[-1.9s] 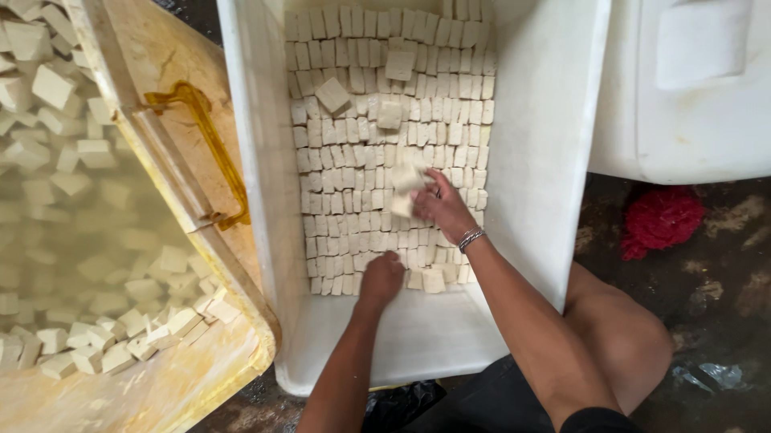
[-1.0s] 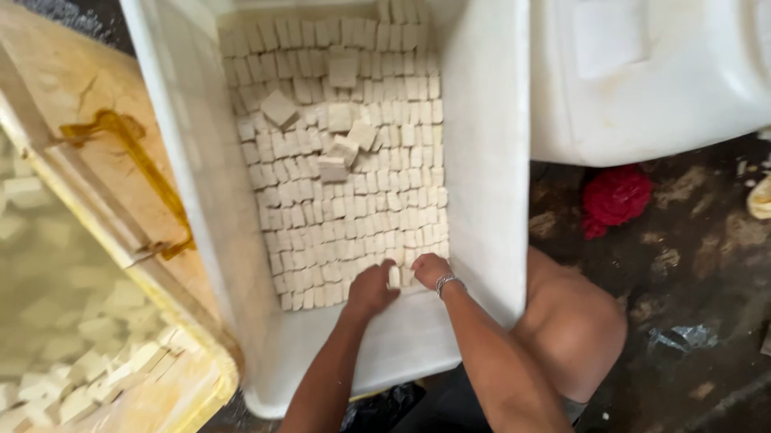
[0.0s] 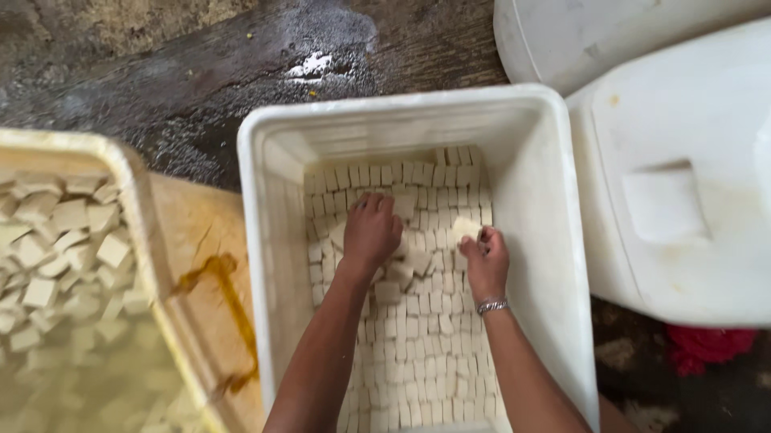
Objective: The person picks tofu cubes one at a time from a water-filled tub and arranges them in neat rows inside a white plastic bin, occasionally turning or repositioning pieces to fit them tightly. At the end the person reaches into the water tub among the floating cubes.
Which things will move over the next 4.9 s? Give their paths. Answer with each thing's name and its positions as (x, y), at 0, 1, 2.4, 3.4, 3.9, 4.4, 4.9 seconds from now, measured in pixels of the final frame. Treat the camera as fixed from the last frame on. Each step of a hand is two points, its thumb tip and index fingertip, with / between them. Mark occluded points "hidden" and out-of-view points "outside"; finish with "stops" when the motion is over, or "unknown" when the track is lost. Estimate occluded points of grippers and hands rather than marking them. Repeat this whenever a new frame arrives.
white tofu cube: (340, 236) (340, 236) hidden hidden hidden hidden (420, 174)
white tofu cube: (405, 202) (405, 202) hidden (418, 192) hidden hidden hidden
left hand: (397, 214)/(392, 194) (425, 210)/(424, 191) (409, 202)/(419, 189) (405, 195)/(409, 172) (404, 206)/(407, 189) (385, 184)/(391, 176) (388, 197)/(401, 179)
right hand: (465, 236)/(473, 230) (435, 172)/(439, 163) (428, 169)/(434, 161) (427, 206)/(435, 187) (414, 175)/(419, 161) (368, 246)/(369, 233) (419, 190)/(435, 182)

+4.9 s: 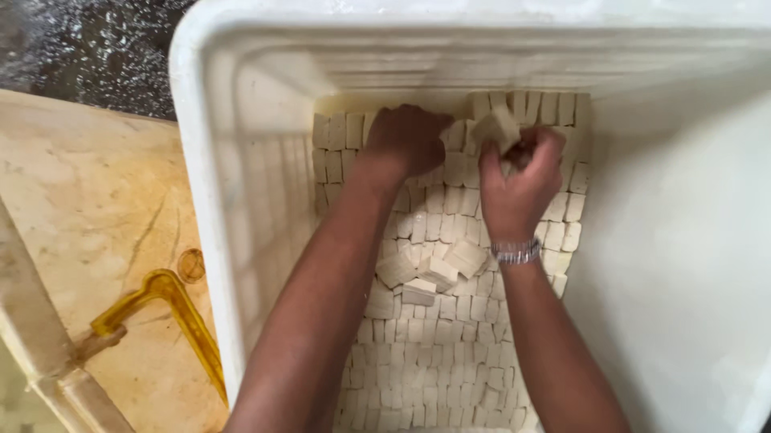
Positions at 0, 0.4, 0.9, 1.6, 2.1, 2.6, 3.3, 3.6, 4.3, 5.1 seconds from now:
white tofu cube: (395, 268) (395, 268) (395, 268) (395, 268) (395, 268) (395, 268) hidden hidden (475, 148) hidden
white tofu cube: (465, 257) (465, 257) (465, 257) (487, 145) hidden hidden hidden hidden hidden hidden
left hand: (430, 146)/(450, 121) (435, 160)/(447, 142) (438, 150)/(449, 135) (413, 146)/(422, 120) (421, 162)/(424, 139) (415, 133)/(424, 116) (410, 136)/(417, 115) (405, 126)/(413, 109) (405, 147)/(412, 116) (417, 149)/(416, 131)
right hand: (480, 146)/(507, 137) (458, 112)/(474, 100) (463, 131)/(469, 109) (474, 156)/(495, 145) (442, 113)/(453, 100) (448, 169)/(438, 147) (387, 319)/(383, 303) (389, 316)/(379, 302) (457, 154)/(476, 128) (435, 136)/(413, 101)

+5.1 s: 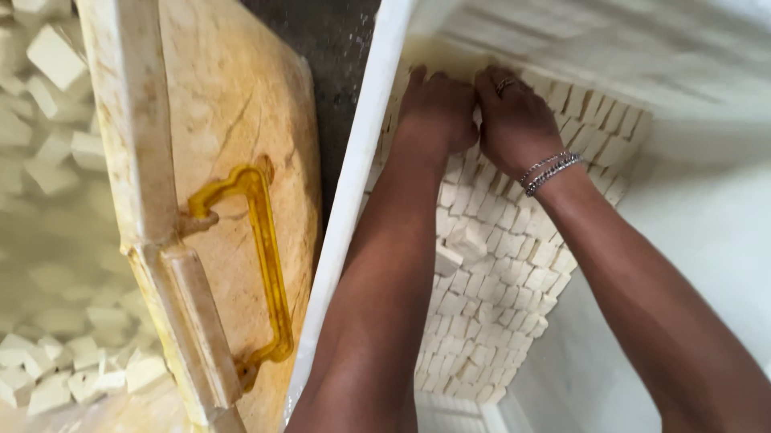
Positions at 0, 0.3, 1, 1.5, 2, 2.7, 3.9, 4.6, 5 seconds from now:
white tofu cube: (467, 243) (467, 243) (454, 253) hidden hidden hidden hidden hidden hidden
white tofu cube: (447, 259) (447, 259) (443, 257) (440, 256) (516, 108) hidden hidden hidden hidden
left hand: (466, 123)/(467, 105) (479, 96)/(465, 71) (443, 92)/(435, 66) (442, 93)/(434, 65) (460, 125)/(442, 88) (462, 126)/(448, 80) (468, 65)/(442, 83) (379, 327)/(359, 271) (319, 428)/(313, 393)
right hand: (491, 114)/(481, 73) (547, 147)/(543, 128) (440, 267)/(459, 257) (429, 266)/(435, 255) (492, 123)/(517, 99) (466, 92)/(458, 73) (735, 164)/(735, 139) (433, 88)/(453, 52) (470, 100)/(469, 78)

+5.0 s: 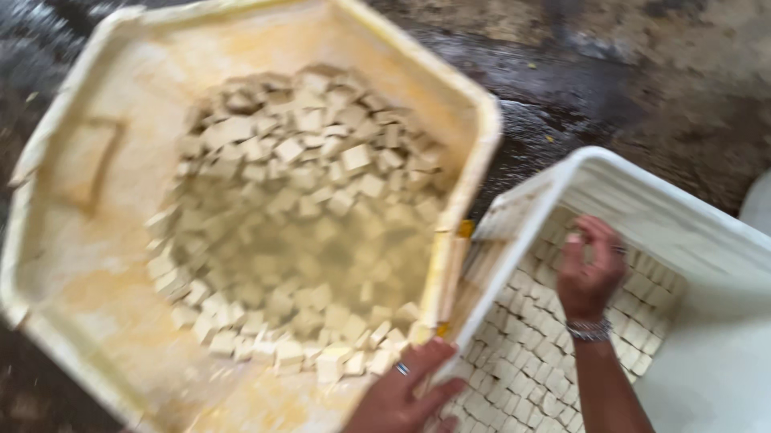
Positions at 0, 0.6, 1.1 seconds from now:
left hand: (448, 407)/(455, 375) (228, 308)/(231, 293) (187, 326)/(197, 307)
right hand: (574, 235)/(575, 225) (398, 186)/(389, 173) (388, 165)/(398, 148)

